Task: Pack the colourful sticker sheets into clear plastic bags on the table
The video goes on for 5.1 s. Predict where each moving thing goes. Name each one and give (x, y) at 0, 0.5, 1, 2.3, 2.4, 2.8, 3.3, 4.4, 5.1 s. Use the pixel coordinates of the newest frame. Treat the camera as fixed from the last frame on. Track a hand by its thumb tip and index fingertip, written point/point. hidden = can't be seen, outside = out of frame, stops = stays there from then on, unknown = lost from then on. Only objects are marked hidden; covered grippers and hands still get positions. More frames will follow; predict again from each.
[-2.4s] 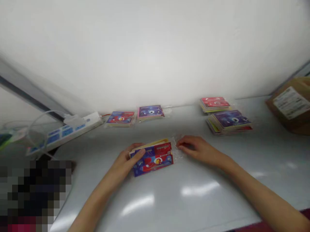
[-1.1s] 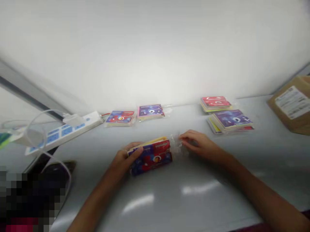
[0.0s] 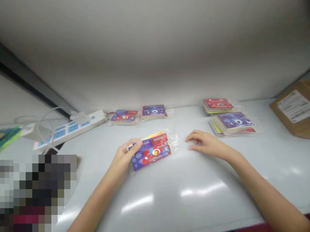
left hand: (144, 142)/(146, 141) (147, 144)/(148, 142) (148, 144)/(149, 142) (150, 147)/(150, 144) (150, 147)/(150, 145) (151, 147)/(151, 144) (149, 147)/(151, 146) (137, 139)/(141, 137) (137, 137)/(138, 139)
right hand: (189, 148)/(186, 144) (190, 145)/(186, 145) (190, 144)/(185, 143) (181, 150)/(176, 147) (181, 149)/(176, 147) (181, 149)/(177, 147) (181, 150)/(177, 148) (185, 139)/(179, 134) (177, 151)/(169, 144)

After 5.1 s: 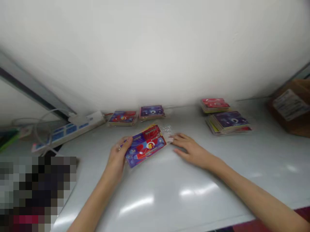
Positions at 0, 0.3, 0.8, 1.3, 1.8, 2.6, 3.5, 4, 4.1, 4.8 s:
bagged stack of red and blue sticker sheets: (145, 146) (147, 147) (149, 151) (151, 152) stops
left hand: (135, 138)/(136, 139) (136, 140)/(139, 141) (142, 143)/(145, 143) (146, 145)/(148, 145) stops
right hand: (175, 151)/(168, 144) (177, 146)/(170, 141) (179, 144)/(173, 143) (180, 146)/(174, 144) (180, 147)/(174, 144) (181, 150)/(178, 144) (181, 144)/(176, 143) (184, 138)/(179, 137) (184, 138)/(178, 134) (182, 142)/(177, 131)

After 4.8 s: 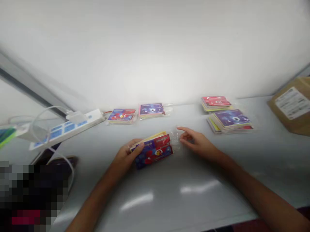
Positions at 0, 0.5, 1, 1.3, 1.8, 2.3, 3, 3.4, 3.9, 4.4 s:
left hand: (146, 144)/(149, 143) (147, 145)/(148, 143) (147, 145)/(149, 144) (147, 145)/(149, 144) (147, 145)/(149, 143) (147, 145)/(150, 143) (147, 147)/(151, 144) (147, 147)/(151, 144) (147, 147)/(150, 144) (146, 145)/(147, 154)
right hand: (182, 141)/(177, 130) (181, 142)/(175, 133) (181, 142)/(174, 138) (180, 144)/(174, 140) (180, 147)/(174, 141) (180, 147)/(174, 141) (180, 147)/(173, 142) (180, 147)/(174, 142) (181, 144)/(174, 142) (183, 139)/(183, 132)

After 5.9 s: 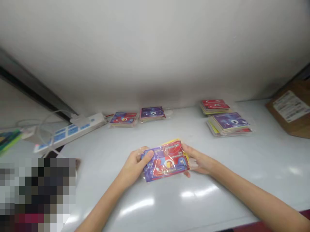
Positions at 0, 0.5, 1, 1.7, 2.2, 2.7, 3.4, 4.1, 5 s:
bagged stack of red and blue sticker sheets: (166, 161) (164, 160) (167, 159) (166, 156) (168, 162) (167, 161) (159, 161) (155, 162) (170, 146)
left hand: (155, 152)/(154, 160) (154, 149)/(154, 158) (163, 160)/(166, 152) (154, 157)/(162, 153) (149, 159)/(166, 155) (160, 164)/(166, 154) (150, 157)/(163, 157) (149, 158)/(160, 150) (152, 159)/(162, 150)
right hand: (180, 146)/(173, 159) (175, 142)/(165, 152) (184, 135)/(170, 144) (179, 141)/(172, 145) (180, 141)/(162, 154) (175, 144)/(161, 147) (168, 147)/(161, 150) unknown

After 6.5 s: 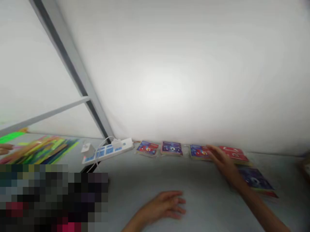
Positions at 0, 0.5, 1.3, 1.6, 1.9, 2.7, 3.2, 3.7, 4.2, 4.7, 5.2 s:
stack of red and blue sticker sheets: (148, 149) (148, 149) (147, 168) (157, 179) (176, 182) (174, 172) (183, 180) (191, 188) (195, 190) (212, 177) (185, 187)
clear plastic bag: (148, 150) (148, 150) (150, 168) (162, 181) (181, 185) (179, 173) (189, 181) (196, 189) (197, 191) (161, 175) (142, 176)
left hand: (179, 201)/(184, 195) (151, 159)/(151, 142) (145, 176)/(150, 161) (152, 189)/(161, 171) (169, 188)/(182, 170) (166, 177)/(180, 160) (175, 186)/(189, 165) (185, 193)/(199, 171) (190, 197)/(202, 175) (151, 185)/(155, 163) (135, 186)/(141, 169)
right hand: (207, 153)/(205, 148) (201, 177)/(195, 177) (200, 180)/(194, 183) (202, 180)/(195, 182) (202, 183)/(195, 183) (199, 191)/(198, 195) (206, 182)/(201, 180) (209, 188)/(199, 182) (210, 189)/(202, 182) (225, 174)/(219, 176) (197, 179)/(194, 183)

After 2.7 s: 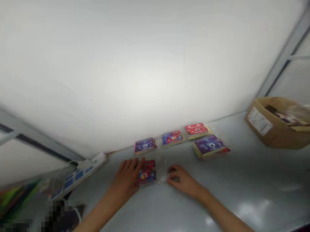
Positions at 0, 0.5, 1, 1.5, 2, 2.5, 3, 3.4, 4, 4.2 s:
stack of red and blue sticker sheets: (143, 173) (152, 177) (159, 182) (164, 182) (177, 162) (155, 183) (153, 182) (156, 180) (154, 170) (153, 170)
clear plastic bag: (147, 173) (156, 177) (162, 181) (164, 182) (133, 182) (117, 191) (117, 195) (114, 194) stops
left hand: (132, 183)/(145, 160) (142, 188)/(151, 162) (153, 189)/(159, 164) (158, 190)/(165, 165) (124, 196)/(121, 174) (111, 204)/(114, 185) (123, 200)/(126, 181) (151, 199)/(160, 181) (147, 183)/(157, 170) (146, 182)/(157, 169)
right hand: (167, 181)/(167, 184) (170, 171)/(167, 170) (169, 176)/(165, 173) (171, 176)/(167, 172) (183, 156)/(181, 159) (160, 172)/(161, 175) (160, 180)/(155, 177) (166, 186)/(164, 173) (168, 182)/(165, 174) (175, 168)/(171, 162)

